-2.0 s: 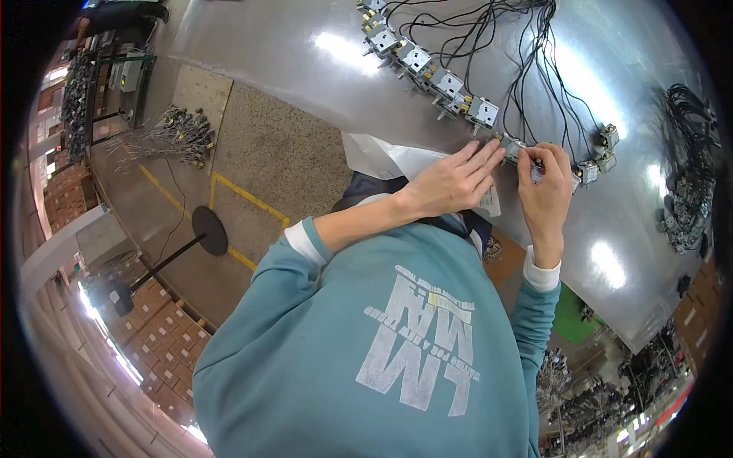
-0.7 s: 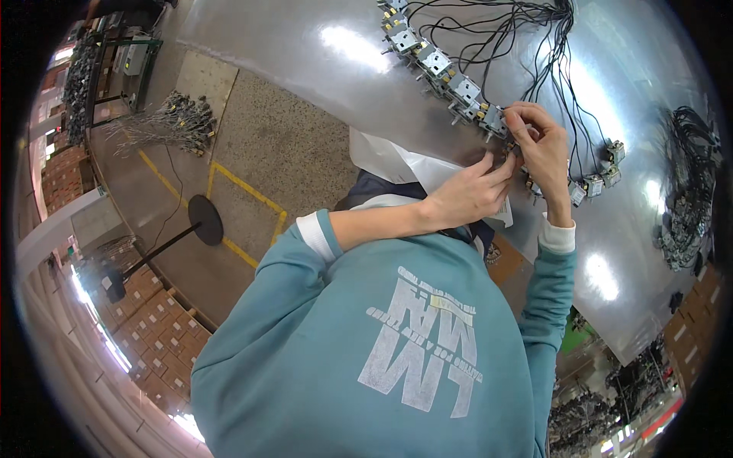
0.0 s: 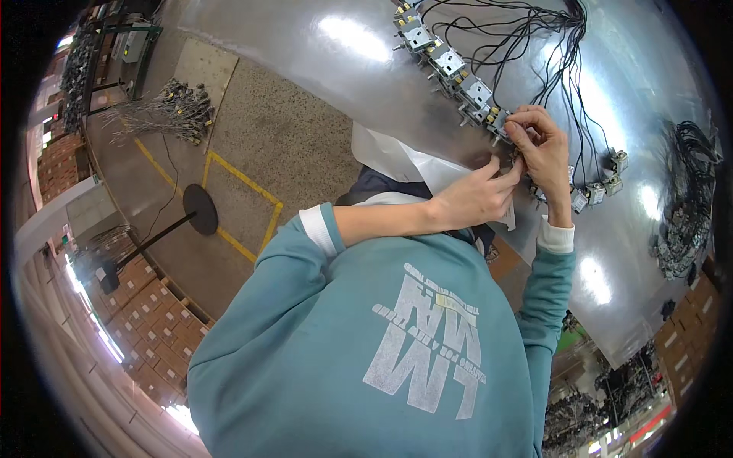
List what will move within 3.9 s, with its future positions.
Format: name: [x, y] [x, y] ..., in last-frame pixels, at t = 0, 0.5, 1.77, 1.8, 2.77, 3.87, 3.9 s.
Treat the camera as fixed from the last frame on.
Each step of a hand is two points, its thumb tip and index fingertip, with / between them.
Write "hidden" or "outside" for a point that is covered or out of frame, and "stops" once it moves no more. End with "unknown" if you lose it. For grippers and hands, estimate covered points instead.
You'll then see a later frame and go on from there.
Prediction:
tied bundle of metal thermostats with black leads: [521, 84] [521, 84] [521, 84] [521, 84] [537, 71] [528, 76] [528, 76]
left hand: [497, 196]/[506, 179] [500, 199]/[507, 179] [499, 198]/[509, 180] [498, 197]/[508, 180] [478, 149]/[482, 135] [503, 137]/[486, 137] [503, 141]/[491, 139]
right hand: [509, 125]/[510, 122] [514, 126]/[513, 125] [524, 117]/[523, 101] [521, 117]/[524, 98] [577, 140]/[573, 113] [505, 169]/[506, 166] [506, 169]/[507, 167]

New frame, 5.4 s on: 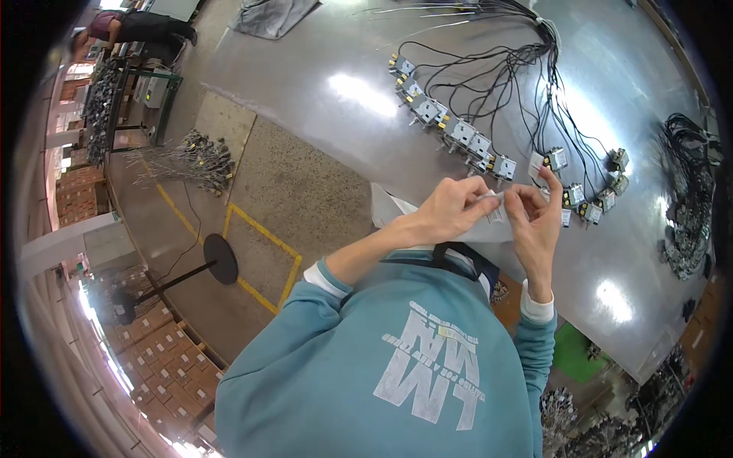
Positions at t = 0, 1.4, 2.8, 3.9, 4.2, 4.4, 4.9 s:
left hand: [496, 202]/[485, 205] [496, 205]/[497, 186] [474, 184]/[466, 173] [477, 181]/[470, 172] [443, 179]/[435, 173] [439, 177]/[432, 176] [484, 200]/[480, 194]
right hand: [509, 193]/[535, 168] [521, 162]/[545, 126] [485, 134]/[494, 134] [492, 131]/[508, 91] [455, 139]/[470, 84] [478, 150]/[479, 92] [592, 207]/[581, 157]

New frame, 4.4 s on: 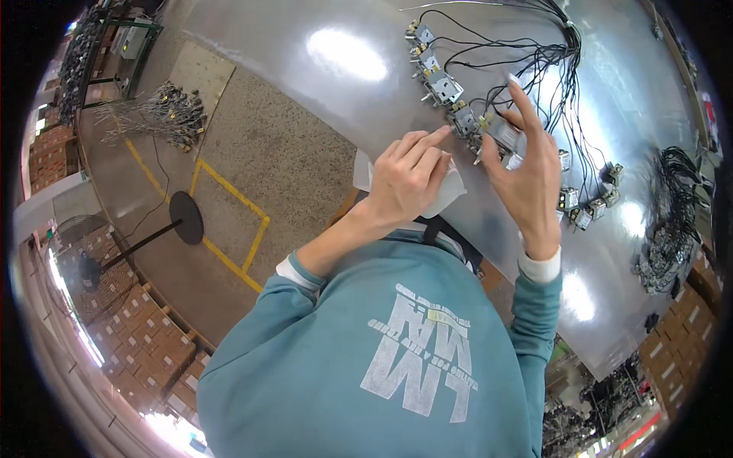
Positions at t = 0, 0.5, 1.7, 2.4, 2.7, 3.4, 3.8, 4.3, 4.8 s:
left hand: [444, 158]/[437, 156] [484, 189]/[481, 182] [486, 202]/[488, 185] [489, 204]/[494, 192] [478, 203]/[487, 187] [471, 189]/[469, 179] [475, 187]/[478, 177] [497, 162]/[493, 151] [493, 163]/[472, 166]
right hand: [494, 140]/[514, 84] [585, 216]/[586, 168] [520, 152]/[523, 149] [532, 148]/[541, 140] [503, 151]/[517, 132] [570, 193]/[574, 168] [545, 188]/[557, 161] [484, 186]/[503, 166] [493, 188]/[491, 183]

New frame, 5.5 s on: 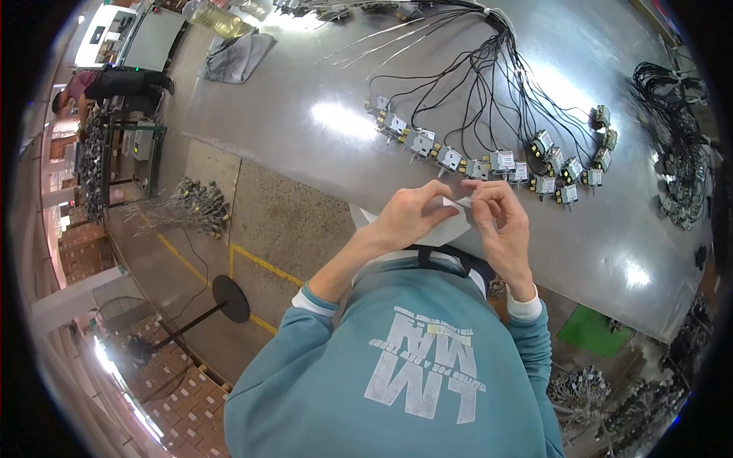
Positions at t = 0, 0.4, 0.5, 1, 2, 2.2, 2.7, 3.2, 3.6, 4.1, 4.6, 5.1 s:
left hand: [453, 212]/[448, 195] [472, 215]/[475, 203] [469, 211]/[475, 194] [466, 209]/[462, 196] [477, 218]/[472, 202] [477, 217]/[472, 202] [481, 213]/[481, 196] [469, 212]/[464, 198] [459, 208]/[457, 193] [462, 206]/[462, 185] [459, 201]/[460, 185] [453, 208]/[452, 200]
right hand: [472, 201]/[475, 199] [493, 174]/[488, 144] [494, 173]/[479, 141] [568, 167]/[544, 135] [504, 177]/[509, 174] [500, 178]/[506, 175] [508, 168]/[520, 173] [490, 164]/[492, 162] [480, 166]/[482, 163] [479, 170]/[481, 163] [473, 155]/[476, 140] [475, 164]/[481, 149]

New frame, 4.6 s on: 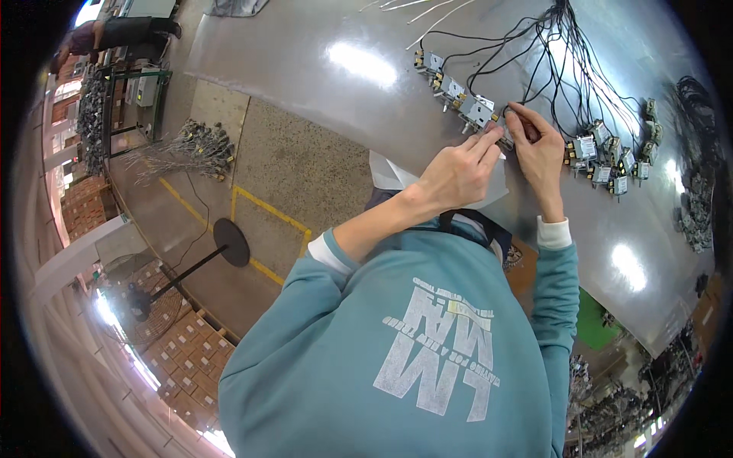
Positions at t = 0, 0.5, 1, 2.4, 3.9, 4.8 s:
left hand: [491, 166]/[494, 148] [485, 172]/[486, 164] [485, 166]/[486, 158] [367, 196]/[364, 181] [393, 210]/[408, 174] [458, 142]/[451, 62]
right hand: [511, 119]/[514, 103] [512, 129]/[519, 114] [505, 123]/[511, 116] [673, 186]/[674, 169] [609, 109]/[600, 107] [488, 210]/[511, 175]

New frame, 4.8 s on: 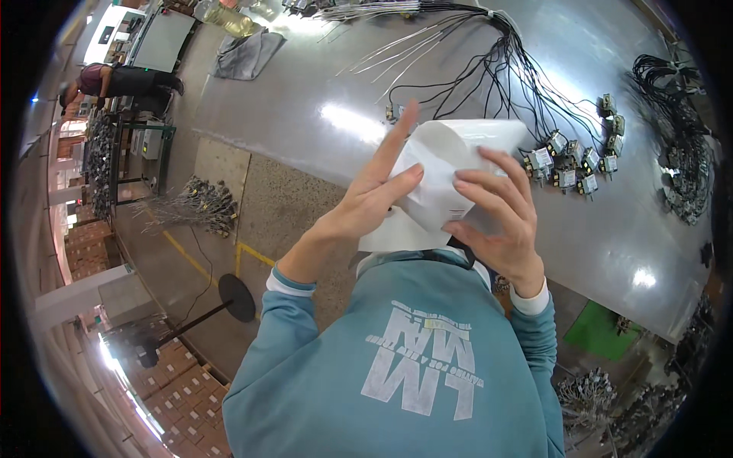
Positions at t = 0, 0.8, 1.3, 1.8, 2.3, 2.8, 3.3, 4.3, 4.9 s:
left hand: [416, 166]/[405, 104] [436, 196]/[446, 186] [438, 188]/[450, 190] [444, 200]/[453, 200] [442, 201]/[452, 202] [440, 207]/[451, 206] [442, 210]/[452, 197] [447, 253]/[451, 190] [485, 181]/[495, 151]
right hand: [453, 221]/[462, 185] [457, 206]/[459, 189] [463, 203]/[466, 190] [465, 212]/[468, 200] [472, 223]/[462, 207] [468, 228]/[459, 215] [456, 221]/[474, 179] [656, 159]/[653, 142] [533, 200]/[538, 164]

